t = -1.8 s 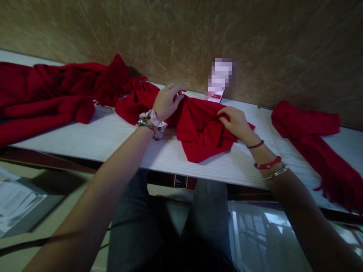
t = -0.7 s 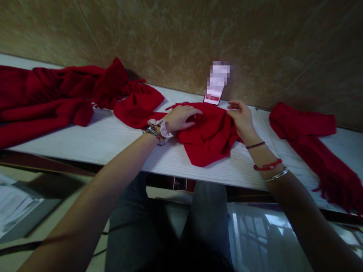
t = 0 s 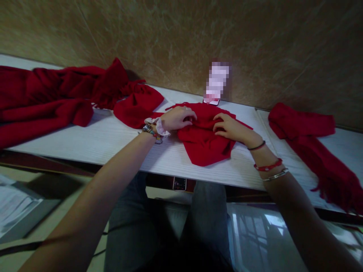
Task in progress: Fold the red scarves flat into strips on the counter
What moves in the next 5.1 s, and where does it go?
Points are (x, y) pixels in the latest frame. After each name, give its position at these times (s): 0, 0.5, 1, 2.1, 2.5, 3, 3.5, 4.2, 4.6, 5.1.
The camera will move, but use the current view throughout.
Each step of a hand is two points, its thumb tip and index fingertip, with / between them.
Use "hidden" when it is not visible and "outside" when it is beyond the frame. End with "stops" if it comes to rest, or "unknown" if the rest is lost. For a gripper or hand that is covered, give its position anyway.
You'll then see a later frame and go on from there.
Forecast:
red fringed scarf: (196, 130) (198, 130) (196, 130) (192, 125) (191, 124) (200, 121) (192, 109) (191, 120) (194, 125) (195, 121)
left hand: (191, 122)/(195, 121) (199, 120)/(201, 112) (192, 109)/(199, 107) (191, 105)/(194, 104) (183, 101)/(187, 98) (195, 127)/(200, 115) (171, 92)/(177, 91) (180, 114)/(196, 108) (195, 122)/(202, 114) (196, 124)/(202, 114)
right hand: (214, 133)/(213, 134) (229, 102)/(227, 105) (221, 117)/(214, 112) (222, 115)/(219, 115) (211, 131)/(210, 128) (239, 99)/(235, 103) (242, 98)/(241, 100) (212, 127)/(209, 127) (217, 115)/(217, 114) (220, 123)/(212, 117)

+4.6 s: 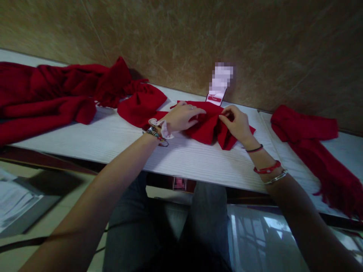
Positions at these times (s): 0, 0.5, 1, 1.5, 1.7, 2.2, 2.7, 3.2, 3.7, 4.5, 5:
red fringed scarf: (196, 125) (197, 122) (191, 117) (198, 123) (193, 119) (191, 115) (190, 116) (192, 111) (193, 124) (191, 109) (191, 118)
left hand: (197, 122)/(204, 114) (198, 124)/(205, 115) (183, 103)/(188, 92) (199, 124)/(206, 116) (192, 109)/(197, 105) (184, 98)/(187, 97) (190, 104)/(191, 104) (189, 96)/(190, 97) (196, 118)/(198, 118) (181, 98)/(186, 98) (182, 105)/(187, 104)
right hand: (220, 116)/(220, 115) (223, 124)/(215, 118) (225, 116)/(224, 110) (220, 124)/(215, 124) (214, 132)/(212, 130) (244, 100)/(243, 102) (212, 132)/(211, 128) (244, 101)/(239, 102) (220, 124)/(211, 119) (248, 106)/(241, 107) (223, 118)/(214, 113)

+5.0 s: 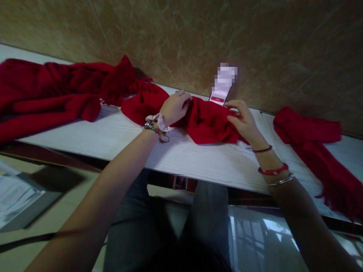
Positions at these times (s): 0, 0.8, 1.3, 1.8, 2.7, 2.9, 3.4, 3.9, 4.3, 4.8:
red fringed scarf: (194, 118) (192, 117) (195, 101) (192, 115) (190, 115) (190, 114) (189, 115) (192, 121) (193, 103) (195, 124)
left hand: (186, 105)/(191, 104) (181, 102)/(185, 101) (160, 84)/(164, 82) (191, 104)/(191, 100) (181, 101)/(189, 88) (182, 96)/(188, 88) (179, 91)/(183, 90) (193, 114)/(195, 114) (170, 80)/(172, 81) (197, 112)/(198, 108)
right hand: (227, 119)/(218, 113) (226, 123)/(222, 106) (270, 96)/(261, 96) (222, 120)/(219, 113) (224, 119)/(219, 116) (219, 126)/(217, 126) (235, 117)/(229, 116) (215, 131)/(213, 129) (237, 107)/(235, 110) (218, 125)/(217, 122)

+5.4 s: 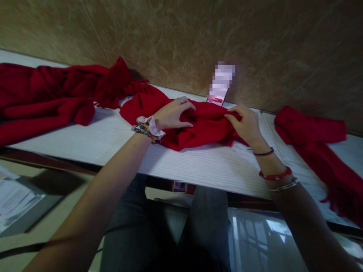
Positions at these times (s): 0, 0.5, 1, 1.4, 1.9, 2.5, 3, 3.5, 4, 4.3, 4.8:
red fringed scarf: (196, 123) (191, 120) (193, 124) (193, 123) (194, 121) (197, 125) (196, 122) (197, 125) (197, 123) (202, 125) (200, 114)
left hand: (192, 122)/(193, 113) (180, 99)/(182, 96) (189, 122)/(198, 115) (191, 115)/(193, 110) (190, 112)/(190, 112) (196, 124)/(197, 118) (191, 111)/(193, 110) (197, 121)/(199, 121) (183, 112)/(189, 112) (197, 126)/(203, 121) (181, 97)/(186, 97)
right hand: (224, 115)/(223, 117) (225, 120)/(224, 120) (218, 130)/(214, 127) (215, 135)/(212, 129) (226, 124)/(224, 125) (223, 129)/(219, 128) (231, 119)/(229, 118) (220, 130)/(219, 130) (230, 121)/(228, 122) (221, 132)/(219, 126) (244, 111)/(242, 112)

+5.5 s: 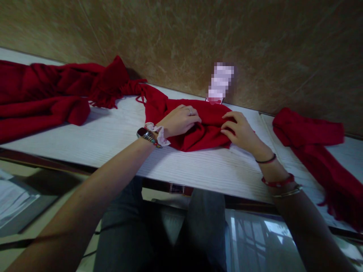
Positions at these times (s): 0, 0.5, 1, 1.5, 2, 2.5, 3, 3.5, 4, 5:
red fringed scarf: (199, 127) (198, 123) (199, 121) (201, 121) (205, 122) (202, 116) stops
left hand: (194, 123)/(200, 123) (184, 116)/(194, 114) (189, 110)/(193, 112) (188, 111)/(197, 111) (199, 125)/(202, 123) (180, 98)/(183, 98) (198, 120)/(201, 121) (184, 111)/(191, 115) (186, 121)/(191, 120) (193, 117)/(196, 117)
right hand: (222, 130)/(221, 132) (229, 122)/(225, 120) (235, 118)/(233, 120) (228, 126)/(222, 120) (221, 130)/(219, 132) (238, 116)/(235, 117) (223, 128)/(221, 130) (220, 131)/(218, 120) (219, 127)/(216, 127) (222, 125)/(220, 127)

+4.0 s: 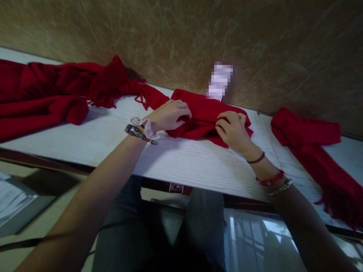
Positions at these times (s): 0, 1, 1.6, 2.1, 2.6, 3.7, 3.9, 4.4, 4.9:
left hand: (185, 121)/(189, 120) (192, 117)/(194, 117) (192, 120)/(197, 115) (194, 126)/(198, 121) (183, 89)/(174, 95) (190, 106)/(189, 108) (187, 109)/(189, 106) (191, 114)/(191, 110) (175, 89)/(172, 91)
right hand: (218, 126)/(214, 126) (220, 125)/(219, 126) (214, 135)/(209, 129) (211, 136)/(209, 138) (238, 110)/(236, 113) (231, 119)/(229, 121) (238, 114)/(235, 117) (217, 130)/(213, 130) (247, 110)/(242, 109)

